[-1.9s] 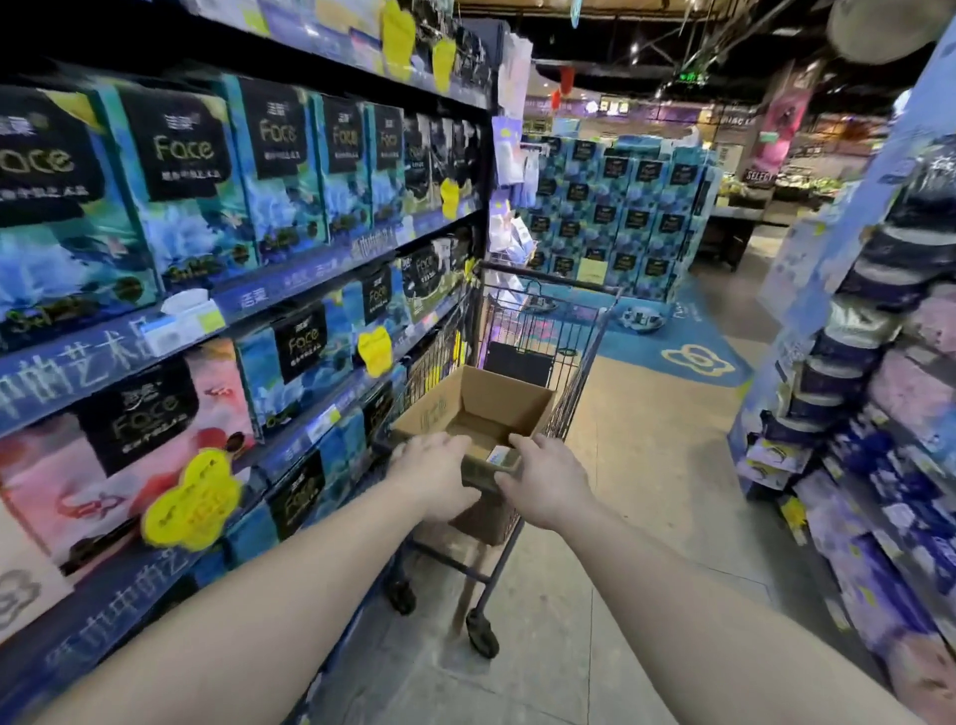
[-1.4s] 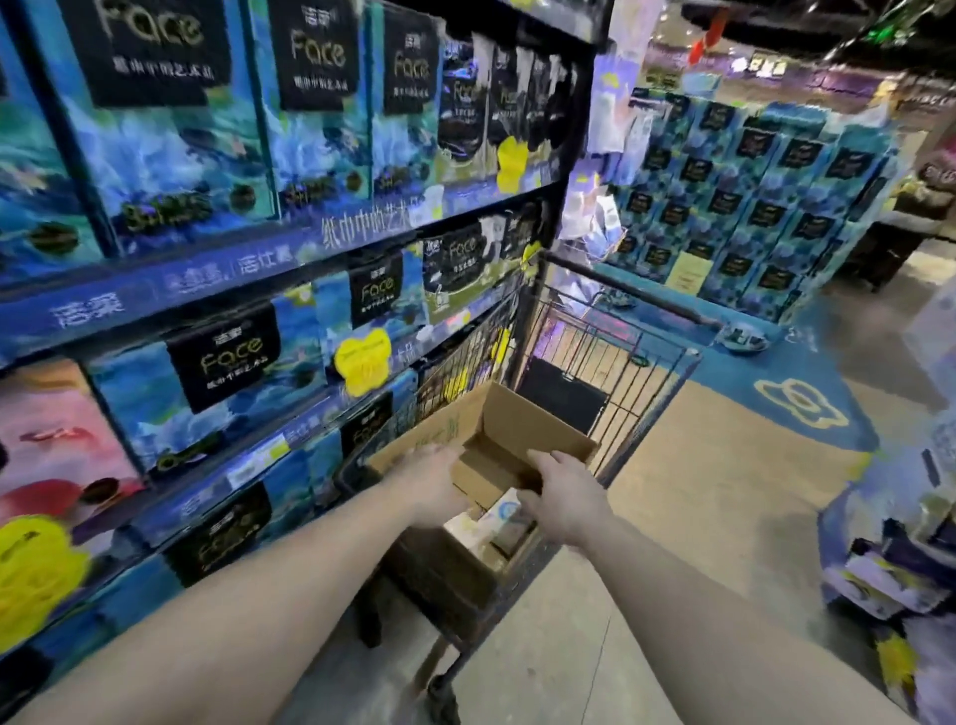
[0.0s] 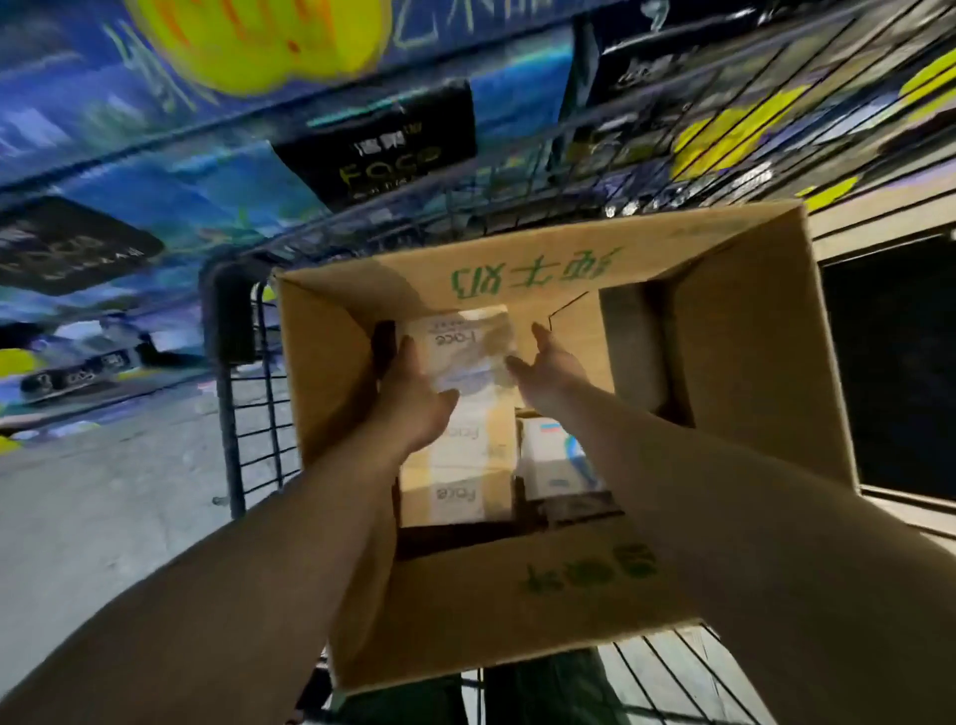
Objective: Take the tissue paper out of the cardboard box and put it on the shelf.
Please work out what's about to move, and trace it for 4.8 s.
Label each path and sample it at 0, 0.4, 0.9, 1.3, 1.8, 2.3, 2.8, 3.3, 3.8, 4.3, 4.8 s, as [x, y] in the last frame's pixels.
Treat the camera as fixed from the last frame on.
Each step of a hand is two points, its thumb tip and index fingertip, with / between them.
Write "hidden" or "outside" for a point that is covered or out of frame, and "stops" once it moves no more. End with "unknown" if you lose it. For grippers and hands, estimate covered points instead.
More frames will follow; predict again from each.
cream and white Face tissue packs: [463, 359] [471, 411] [514, 439] outside hidden hidden hidden hidden hidden hidden hidden
left hand: [453, 388]/[409, 324] [442, 405]/[425, 412] [482, 460]/[455, 434] outside/[25, 603] unknown
right hand: [510, 349]/[537, 317] [502, 402]/[512, 416] [576, 452]/[565, 411] [112, 578]/[228, 454] unknown

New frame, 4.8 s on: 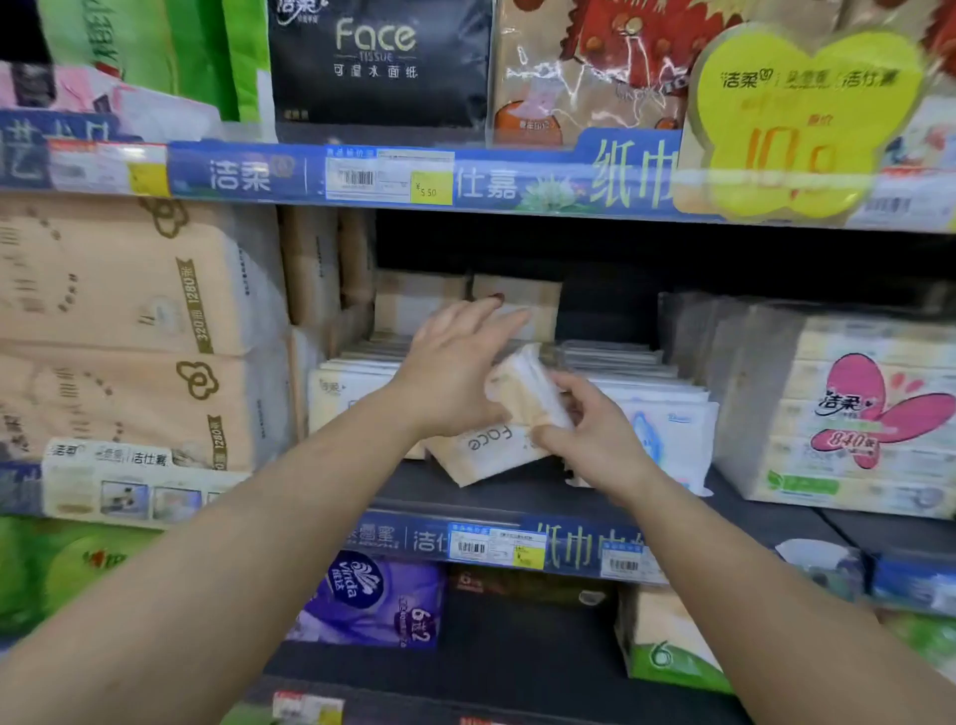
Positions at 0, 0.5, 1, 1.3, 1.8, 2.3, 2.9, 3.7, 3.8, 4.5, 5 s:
cream and white Face tissue packs: [500, 419] [488, 426] [492, 434] [501, 426] [503, 428] [494, 416] [518, 437] hidden hidden hidden hidden
left hand: [512, 409]/[524, 302] [466, 425]/[451, 394] [465, 443]/[441, 418] [469, 431]/[440, 392] [467, 461]/[463, 421] [466, 455]/[463, 417] [717, 553]/[682, 499] unknown
right hand: [536, 432]/[535, 381] [507, 433]/[557, 359] [546, 447]/[546, 433] [546, 434]/[563, 405] [515, 463]/[517, 429] [509, 460]/[504, 417] [769, 566]/[776, 510] unknown

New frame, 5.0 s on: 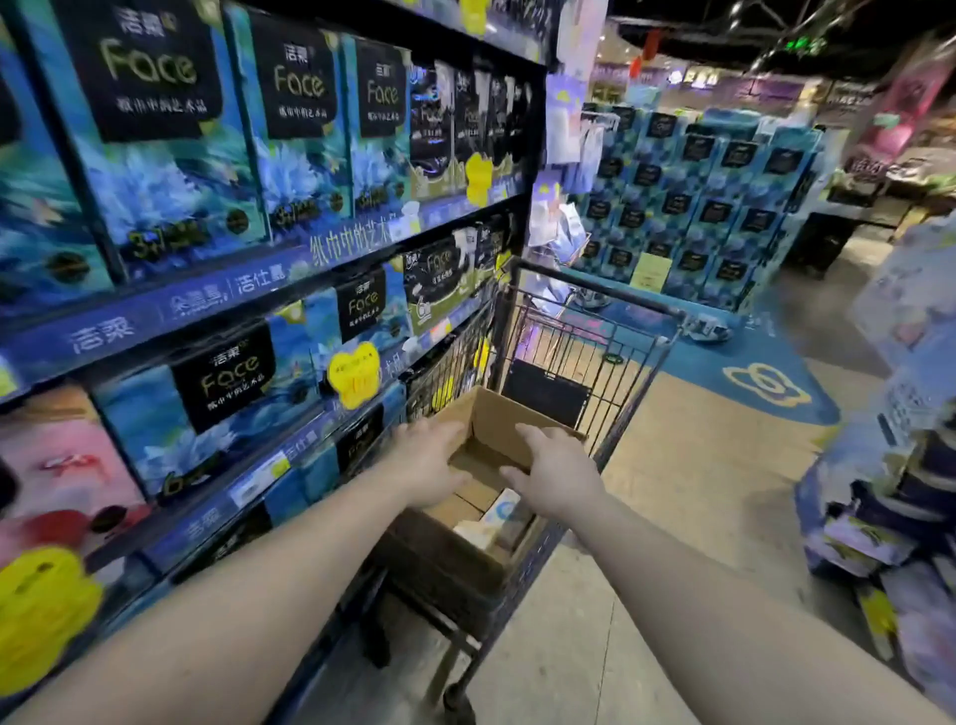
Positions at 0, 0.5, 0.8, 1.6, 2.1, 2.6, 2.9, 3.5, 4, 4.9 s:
cream and white Face tissue packs: [475, 535] [475, 535] [475, 535] [476, 528] [487, 543] [477, 496] [470, 438] [218, 627] hidden hidden
left hand: [474, 472]/[464, 418] [458, 436]/[445, 405] [463, 463]/[434, 452] [479, 545]/[451, 565] [484, 562]/[470, 585] [470, 512]/[439, 525] [466, 455]/[432, 467] [216, 684]/[159, 704] unknown
right hand: [496, 464]/[517, 418] [476, 428]/[481, 396] [475, 450]/[467, 429] [494, 535]/[492, 534] [498, 544]/[496, 545] [487, 501]/[489, 497] [476, 442]/[473, 438] [249, 610]/[210, 552] unknown

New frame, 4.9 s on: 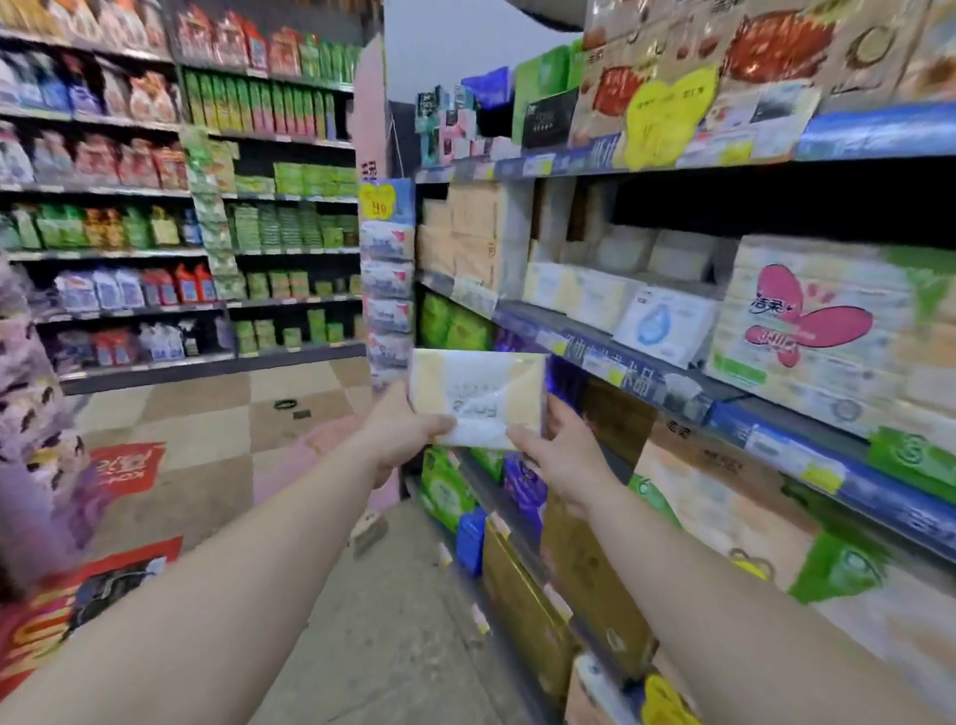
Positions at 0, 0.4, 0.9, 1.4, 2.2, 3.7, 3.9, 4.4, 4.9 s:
cream and white Face tissue packs: [476, 399] [508, 304] [518, 265] [518, 277] [506, 256] [501, 269] [499, 268] [497, 267] [491, 263]
left hand: [459, 423]/[436, 391] [496, 332]/[498, 310] [508, 286]/[511, 267] [523, 302]/[530, 293] [532, 271]/[548, 272] [518, 289]/[520, 267] [514, 290]/[516, 268] [514, 292]/[518, 271] [516, 294]/[524, 273]
right hand: [503, 434]/[517, 396] [533, 336]/[564, 319] [537, 295]/[561, 280] [538, 314]/[563, 304] [536, 294]/[557, 281] [541, 297]/[553, 304] [541, 297]/[548, 302] [534, 294]/[556, 299] [521, 298]/[542, 285]

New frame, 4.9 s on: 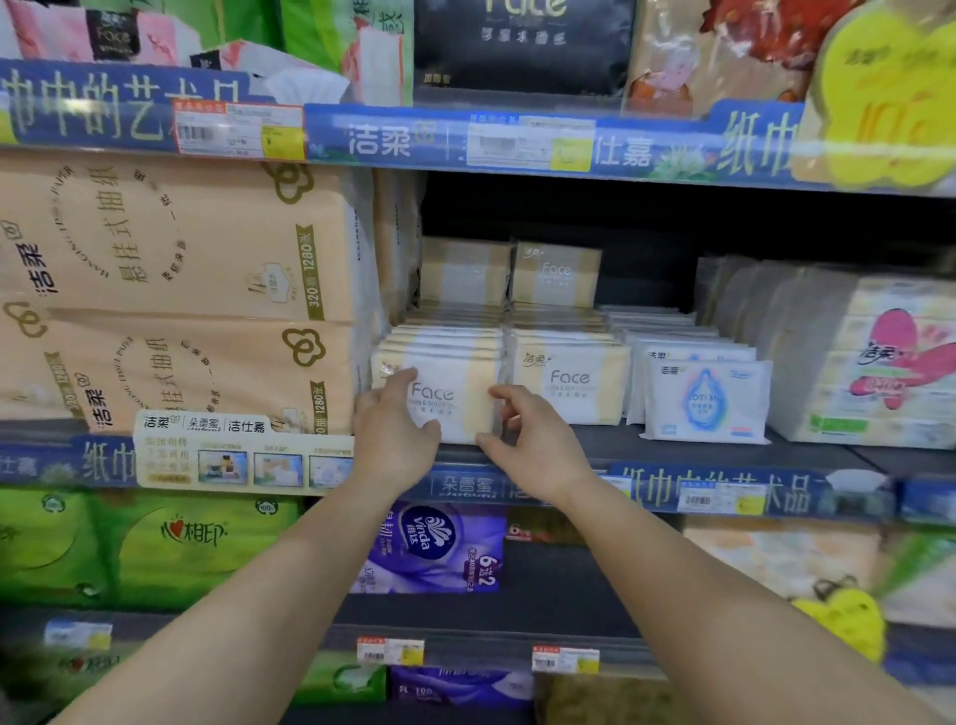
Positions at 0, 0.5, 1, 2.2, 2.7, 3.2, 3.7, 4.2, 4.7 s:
cream and white Face tissue packs: [436, 393] [458, 393] stops
left hand: [432, 421]/[409, 367] outside/[916, 496] outside outside outside outside outside outside outside
right hand: [478, 431]/[490, 386] outside outside outside outside outside outside outside outside

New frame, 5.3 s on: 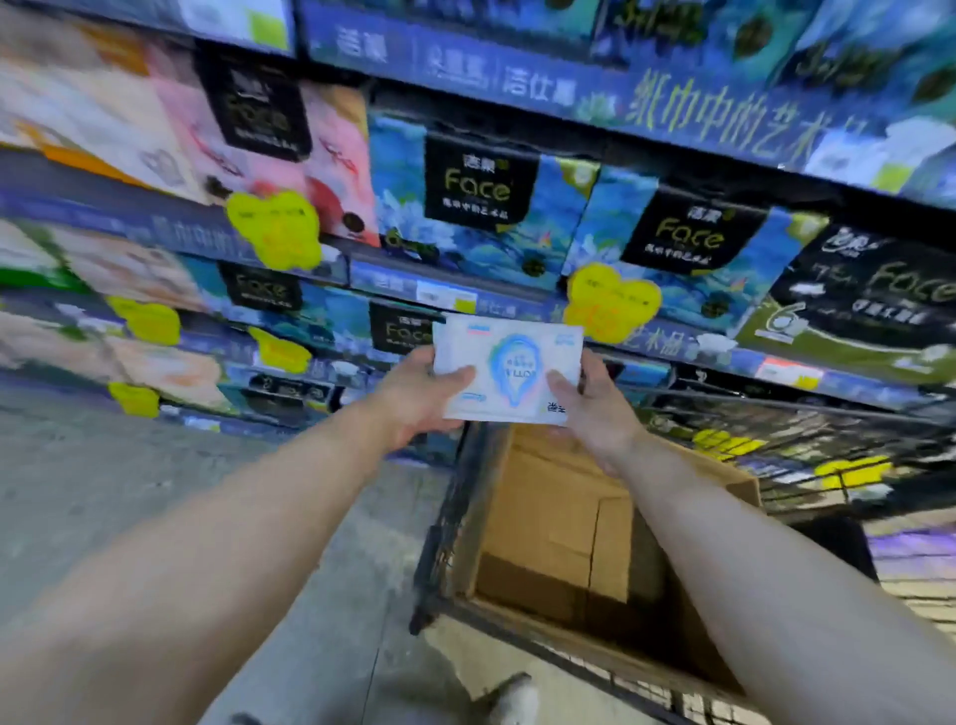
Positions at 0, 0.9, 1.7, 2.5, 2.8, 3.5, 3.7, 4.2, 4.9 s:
white tissue packs with blue water drop: [511, 369] outside outside outside outside outside outside outside outside
left hand: [472, 369]/[462, 361] outside outside outside outside outside outside outside outside
right hand: [549, 370]/[555, 346] outside outside outside outside outside outside outside outside

